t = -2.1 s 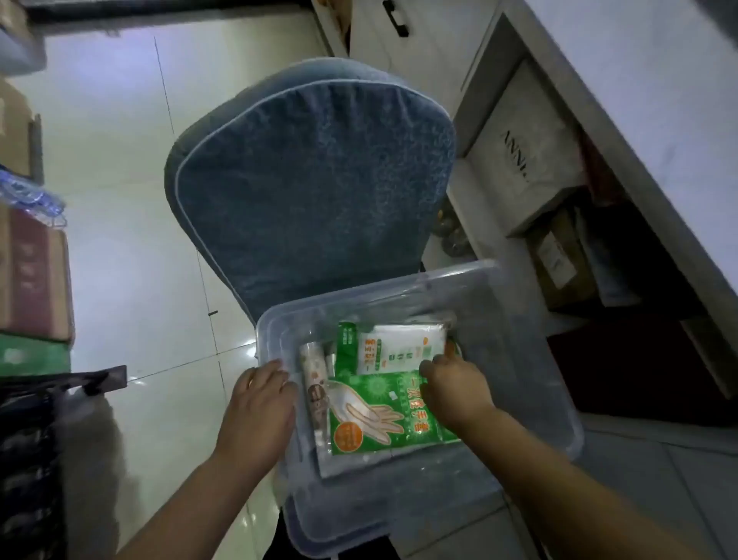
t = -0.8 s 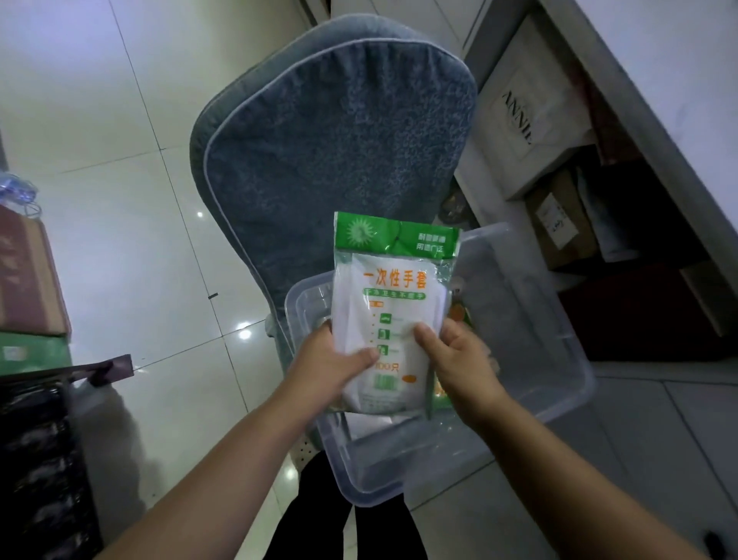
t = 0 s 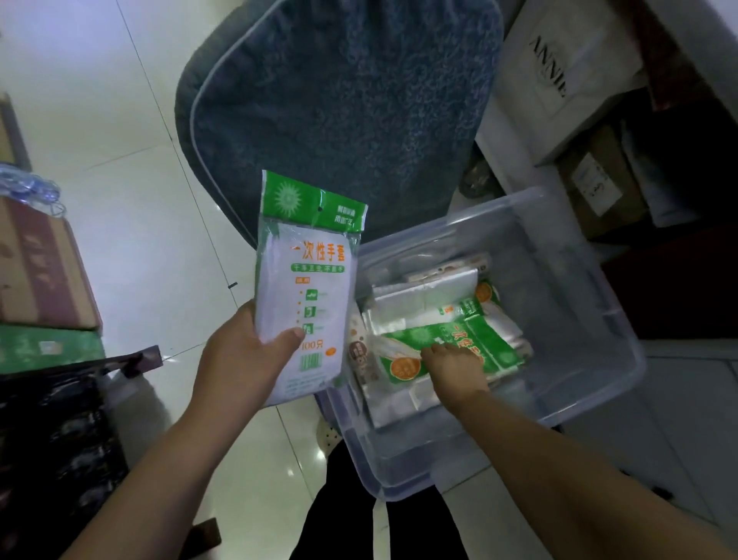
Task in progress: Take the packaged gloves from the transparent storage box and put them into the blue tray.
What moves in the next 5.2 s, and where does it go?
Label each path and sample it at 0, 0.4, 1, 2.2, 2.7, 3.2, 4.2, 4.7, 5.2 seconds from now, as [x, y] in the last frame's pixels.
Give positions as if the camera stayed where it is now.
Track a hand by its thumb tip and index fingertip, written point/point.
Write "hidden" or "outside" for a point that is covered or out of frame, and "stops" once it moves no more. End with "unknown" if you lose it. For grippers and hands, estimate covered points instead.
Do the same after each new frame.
white glove packet with green header: [307, 289] [400, 300] outside hidden hidden hidden hidden hidden hidden
green glove packet with hand picture: [447, 346] [537, 376] outside hidden hidden hidden hidden hidden hidden
left hand: [295, 326]/[288, 319] [372, 318]/[367, 295] outside unknown
right hand: [451, 400]/[440, 383] [518, 397]/[515, 387] outside unknown

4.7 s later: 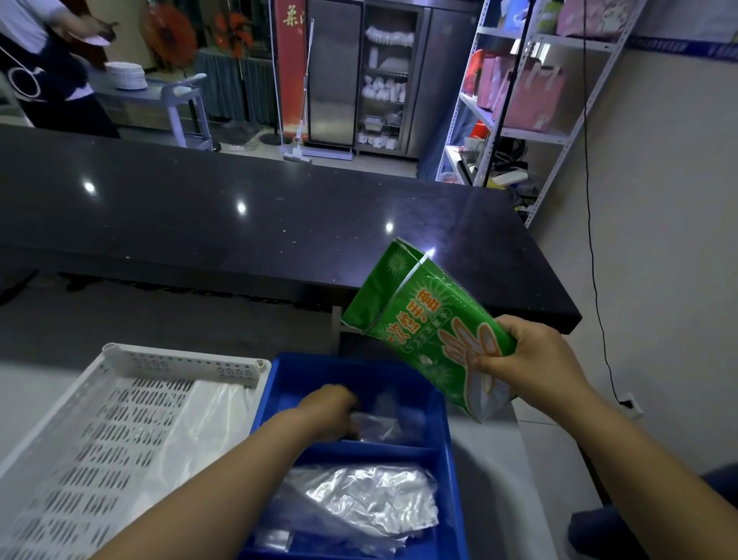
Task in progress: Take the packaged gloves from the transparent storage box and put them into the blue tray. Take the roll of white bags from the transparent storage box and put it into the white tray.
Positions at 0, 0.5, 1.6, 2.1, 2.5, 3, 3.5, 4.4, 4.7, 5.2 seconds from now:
white glove packet with green header: [371, 298] [303, 323] [291, 377] [354, 347] [354, 347] [354, 347] [354, 347] [354, 347] [354, 347] hidden
green glove packet with hand picture: [444, 335] [372, 354] [347, 396] [353, 377] [353, 377] [353, 377] [353, 377] [353, 377] [353, 377] hidden
loose clear plastic gloves: [381, 425] [352, 471] [354, 492] [362, 371] [357, 420] [345, 423] [344, 421] [359, 412] [359, 412] hidden
left hand: [355, 430]/[351, 421] [316, 498]/[322, 485] [305, 551]/[319, 519] [346, 395]/[346, 376] [290, 458]/[307, 435] [304, 414]/[320, 382] [302, 425]/[318, 403] [105, 511]/[116, 490] outside unknown
right hand: [473, 364]/[478, 347] [401, 367]/[411, 355] [356, 376]/[356, 356] [381, 380]/[386, 374] [399, 428]/[394, 434] [378, 414]/[374, 411] [391, 431]/[369, 402] [203, 456]/[198, 454] outside unknown

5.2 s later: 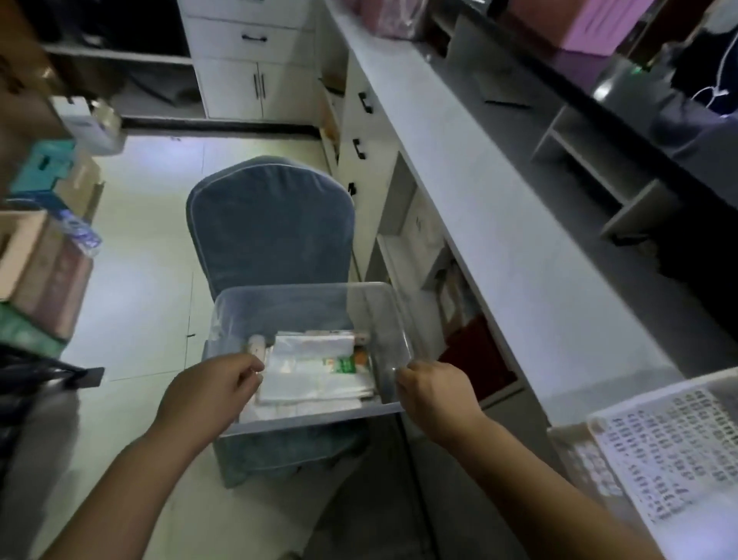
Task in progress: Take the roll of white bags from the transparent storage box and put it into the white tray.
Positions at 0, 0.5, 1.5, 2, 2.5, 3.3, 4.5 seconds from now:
long banded bundle of white bags: [314, 384] [314, 384] [294, 381] [256, 319] [173, 330] [189, 335] [317, 246]
long banded bundle of white bags: [309, 409] [309, 409] [309, 409] [309, 409] [294, 399] [304, 353] [378, 284]
left hand: [259, 373]/[266, 370] [226, 356]/[231, 353] [244, 365]/[248, 361] [255, 313]/[247, 314] [172, 323]/[163, 320] [180, 327]/[170, 326] [337, 249]/[348, 234]
right hand: [405, 401]/[412, 403] [347, 357]/[348, 361] [309, 388]/[314, 379] [269, 335]/[272, 326] [293, 387]/[287, 373] [309, 344]/[309, 340] [372, 262]/[366, 264]

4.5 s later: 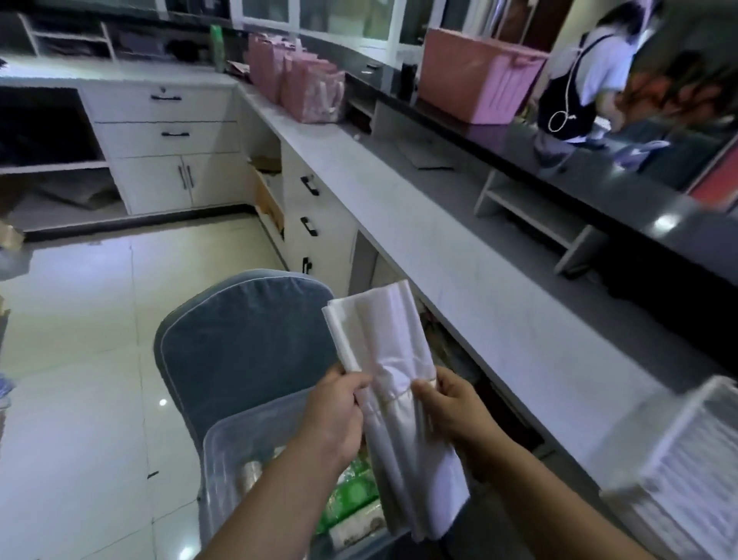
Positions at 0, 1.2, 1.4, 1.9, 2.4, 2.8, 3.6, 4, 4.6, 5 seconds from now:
long banded bundle of white bags: [378, 404] outside outside outside outside stops
long banded bundle of white bags: [413, 398] outside outside outside outside outside outside outside outside outside
left hand: [373, 380]/[381, 362] outside outside outside outside outside outside outside outside [691, 481]/[724, 471]
right hand: [410, 383]/[405, 388] outside outside outside outside outside outside outside outside outside

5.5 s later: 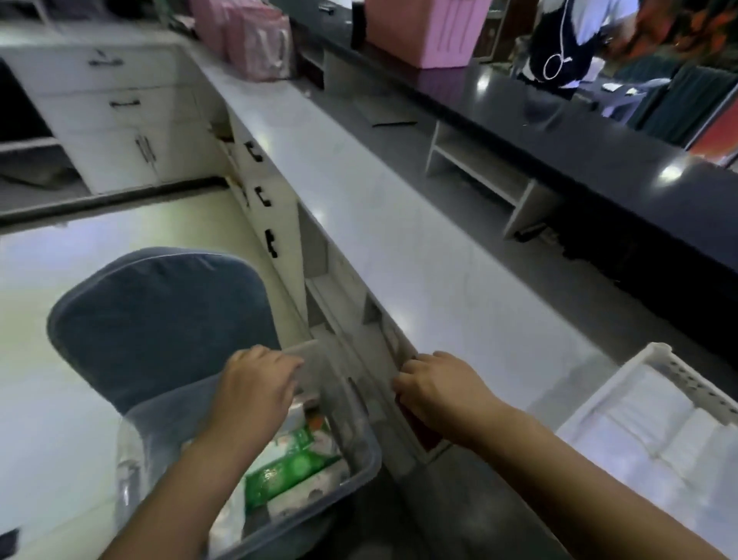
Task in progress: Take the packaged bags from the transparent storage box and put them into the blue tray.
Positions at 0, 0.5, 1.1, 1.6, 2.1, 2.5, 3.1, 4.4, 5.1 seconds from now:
small banded bundle of translucent bags: hidden [189, 397] [220, 420] [231, 432] [169, 443] [135, 453] [133, 456] [324, 383] outside
small banded bundle of translucent bags: [228, 520] [228, 520] [228, 520] [228, 520] [228, 520] [228, 520] [239, 494] [371, 417] outside
left hand: [283, 403]/[294, 377] [128, 431]/[143, 412] [167, 487]/[167, 467] [190, 468]/[195, 460] [182, 433]/[166, 445] [114, 449]/[104, 450] [117, 443]/[113, 440] [343, 365]/[332, 343] outside
right hand: [405, 399]/[403, 395] [264, 420]/[263, 416] [249, 421]/[240, 407] [252, 429]/[249, 422] [199, 466]/[200, 460] [231, 471]/[230, 471] [216, 482]/[220, 483] [349, 380]/[353, 389] outside

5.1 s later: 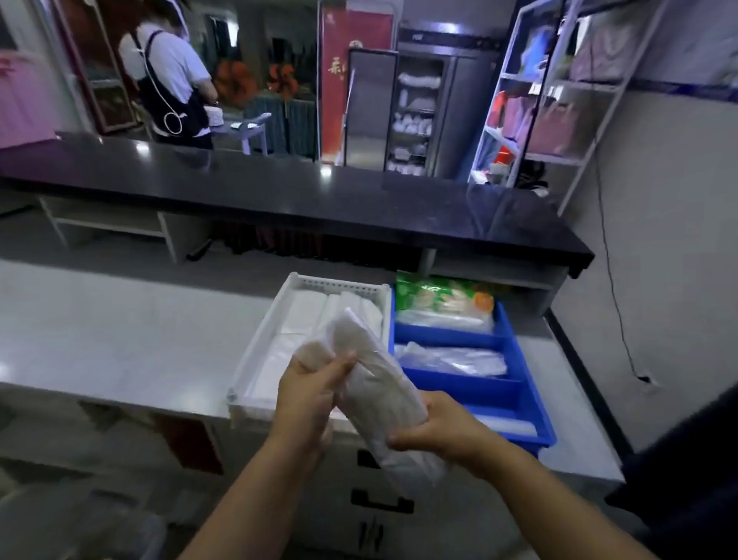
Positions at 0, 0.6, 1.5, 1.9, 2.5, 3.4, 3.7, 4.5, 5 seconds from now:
small banded bundle of translucent bags: [375, 395] [486, 378] [371, 269] [396, 274] [455, 317] [446, 337] [450, 338] [453, 342] [452, 344]
small banded bundle of translucent bags: [381, 404] [552, 355] [386, 246] [418, 244] [493, 253] [478, 279] [482, 279] [487, 288] [497, 296]
loose crumpled clear bags: [452, 360] [452, 360] [430, 376] [436, 367] [443, 363] [468, 376] [470, 375] [455, 377] [443, 375]
left hand: [356, 356]/[353, 352] [458, 343]/[458, 340] [342, 257]/[344, 247] [366, 262]/[371, 254] [429, 316]/[437, 306] [437, 352]/[433, 348] [434, 351]/[430, 353] [432, 349]/[439, 331] [417, 342]/[418, 339]
right hand: [385, 443]/[381, 418] [500, 410]/[499, 396] [446, 356]/[437, 334] [445, 354]/[449, 343] [475, 331]/[477, 316] [453, 341]/[453, 341] [460, 334]/[458, 334] [466, 340]/[459, 330] [479, 365]/[475, 349]

